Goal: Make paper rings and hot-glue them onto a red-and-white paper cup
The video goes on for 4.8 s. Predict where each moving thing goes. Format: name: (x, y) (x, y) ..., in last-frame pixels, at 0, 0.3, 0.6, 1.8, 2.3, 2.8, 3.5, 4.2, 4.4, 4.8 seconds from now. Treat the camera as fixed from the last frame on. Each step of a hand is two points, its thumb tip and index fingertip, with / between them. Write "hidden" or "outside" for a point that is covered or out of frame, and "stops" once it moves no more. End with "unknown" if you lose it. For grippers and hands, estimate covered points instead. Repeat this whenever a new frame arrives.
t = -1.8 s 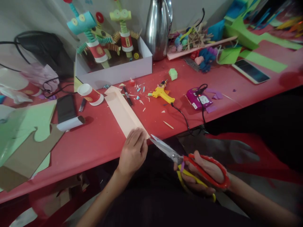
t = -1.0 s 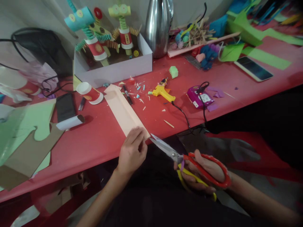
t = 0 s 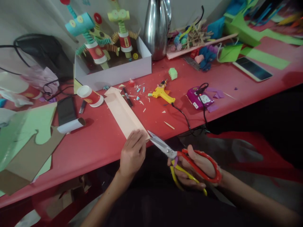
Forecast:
scissors with red and yellow handles: (175, 156) (169, 155) (172, 155) (163, 150) (163, 152) (161, 151) (162, 151) (160, 149) (160, 150) (157, 147)
peach paper sheet: (126, 120) (125, 120) (126, 120) (127, 121) (127, 122) (127, 121) (128, 123) (128, 123) (131, 125) (130, 125)
left hand: (144, 142)/(149, 134) (143, 142)/(149, 133) (144, 143)/(149, 135) (143, 143)/(148, 136) (141, 138)/(140, 124) (140, 138)/(139, 124) (140, 139)/(139, 126) (138, 138)/(139, 127) (136, 131)/(135, 119) (137, 131)/(135, 118)
right hand: (186, 144)/(171, 166) (180, 142)/(166, 163) (180, 143)/(168, 162) (167, 143)/(155, 155) (168, 147)/(156, 159) (168, 142)/(157, 158) (168, 142)/(155, 158) (166, 141)/(155, 156) (166, 142)/(155, 157) (163, 138)/(151, 153)

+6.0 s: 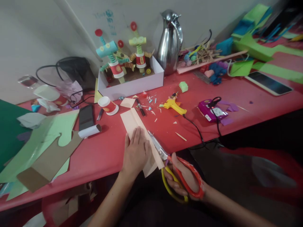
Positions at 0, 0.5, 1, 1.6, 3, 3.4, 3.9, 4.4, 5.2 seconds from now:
scissors with red and yellow handles: (168, 160) (163, 153) (159, 148) (159, 149) (173, 146) (168, 150) (167, 152) (163, 149) (158, 145)
peach paper sheet: (141, 138) (139, 137) (139, 135) (140, 137) (139, 147) (140, 149) (141, 149) (140, 145) (139, 148)
thin peach paper strip: hidden hidden hidden hidden (151, 152) (151, 156) (147, 150) (138, 150) (148, 152)
left hand: (147, 142)/(144, 129) (147, 142)/(144, 129) (146, 142)/(144, 130) (141, 129)/(139, 119) (138, 130)/(138, 131) (144, 137)/(140, 139) (137, 140)/(143, 130) (133, 137)/(137, 131) (138, 128)/(136, 119)
right hand: (171, 151)/(170, 179) (167, 143)/(165, 168) (162, 138)/(161, 159) (162, 139)/(161, 160) (176, 137)/(173, 150) (169, 141)/(165, 155) (168, 143)/(165, 159) (165, 139)/(161, 158) (161, 135)/(156, 152)

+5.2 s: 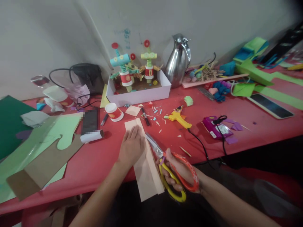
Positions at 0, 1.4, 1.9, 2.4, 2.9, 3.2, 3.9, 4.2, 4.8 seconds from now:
scissors with red and yellow handles: (163, 158) (155, 151) (152, 146) (150, 140) (146, 134) (144, 133) (162, 143) (151, 148) (158, 131)
peach paper sheet: (143, 159) (143, 159) (143, 159) (144, 159) (144, 158) (144, 158) (144, 158) (144, 158) (139, 146)
thin peach paper strip: (152, 165) (152, 165) (152, 165) (152, 165) (152, 165) (152, 165) (99, 144) hidden hidden
left hand: (142, 137)/(141, 128) (143, 138)/(141, 128) (143, 138)/(142, 128) (142, 138)/(142, 128) (142, 138)/(142, 130) (143, 139)/(142, 130) (96, 152)/(98, 146) (76, 206)/(83, 191) (135, 166)/(137, 152)
right hand: (166, 147)/(160, 165) (161, 144)/(160, 164) (158, 137)/(157, 158) (155, 130)/(154, 150) (151, 124)/(150, 141) (148, 123)/(148, 139) (163, 138)/(165, 150) (153, 151)/(157, 145) (163, 136)/(164, 129)

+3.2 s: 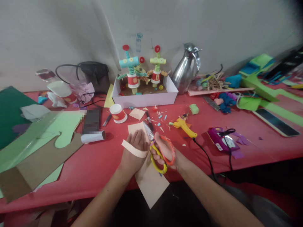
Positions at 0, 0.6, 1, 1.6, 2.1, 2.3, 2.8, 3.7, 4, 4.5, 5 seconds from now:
scissors with red and yellow handles: (153, 141) (173, 148) (164, 150) (168, 136) stops
peach paper sheet: (146, 165) (146, 166) (146, 166) (142, 151) (136, 154) (137, 148) (138, 145) (140, 141) stops
thin peach paper strip: (137, 152) (106, 145) hidden hidden hidden hidden hidden hidden hidden hidden hidden
white paper tube: (93, 137) (93, 137) (93, 137) (93, 137) (92, 139) (95, 138) (100, 138) (141, 164) (141, 164) (141, 162) (140, 158)
left hand: (146, 144)/(145, 134) (98, 155)/(100, 150) (71, 217)/(79, 199) (136, 173)/(140, 158) (88, 147)/(96, 132) (90, 141)/(95, 137) (99, 141)/(101, 131) (133, 172)/(136, 159) (133, 173)/(137, 161) (133, 175)/(138, 158) (134, 166)/(138, 155)
right hand: (154, 129)/(153, 146) (169, 147)/(170, 159) (157, 159)/(161, 153) (167, 144)/(168, 136) (136, 180)/(134, 163) (138, 168)/(136, 153) (142, 165)/(138, 157) (155, 168)/(147, 159) (155, 170)/(148, 161) (154, 170)/(145, 163) (152, 163)/(144, 156)

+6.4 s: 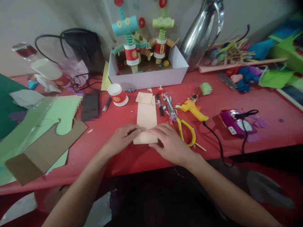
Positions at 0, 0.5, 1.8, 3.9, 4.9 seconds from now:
scissors with red and yellow handles: (175, 119) (175, 119) (174, 119) (192, 162) (187, 161)
peach paper sheet: (146, 124) (148, 126) (150, 127) (154, 136) (153, 137)
left hand: (141, 130)/(142, 132) (143, 140)/(145, 133) (142, 141)/(143, 134) (136, 147)/(143, 143) (136, 148)/(144, 146)
right hand: (151, 144)/(146, 133) (153, 145)/(150, 132) (177, 139)/(175, 133) (201, 177)/(186, 163) (189, 174)/(185, 167)

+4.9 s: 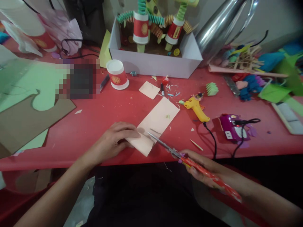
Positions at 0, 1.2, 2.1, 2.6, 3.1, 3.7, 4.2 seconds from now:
scissors with red and yellow handles: (183, 158) (171, 149) (192, 137) (179, 129) (170, 124) (174, 124) (174, 124)
peach paper sheet: (151, 129) (151, 129) (118, 118) (118, 118) (118, 118) (118, 118) (134, 133)
peach paper rectangle: hidden hidden (169, 117) (171, 91) outside outside outside
white paper tube: hidden hidden (115, 107) (115, 107) (115, 107) (97, 104) (95, 106)
left hand: (131, 138)/(139, 137) (125, 137)/(138, 137) (159, 116)/(154, 111) (155, 100)/(155, 94) outside (98, 109)/(94, 97) (120, 143)/(133, 134)
right hand: (186, 173)/(180, 164) (164, 158)/(171, 158) (185, 141)/(186, 132) unknown

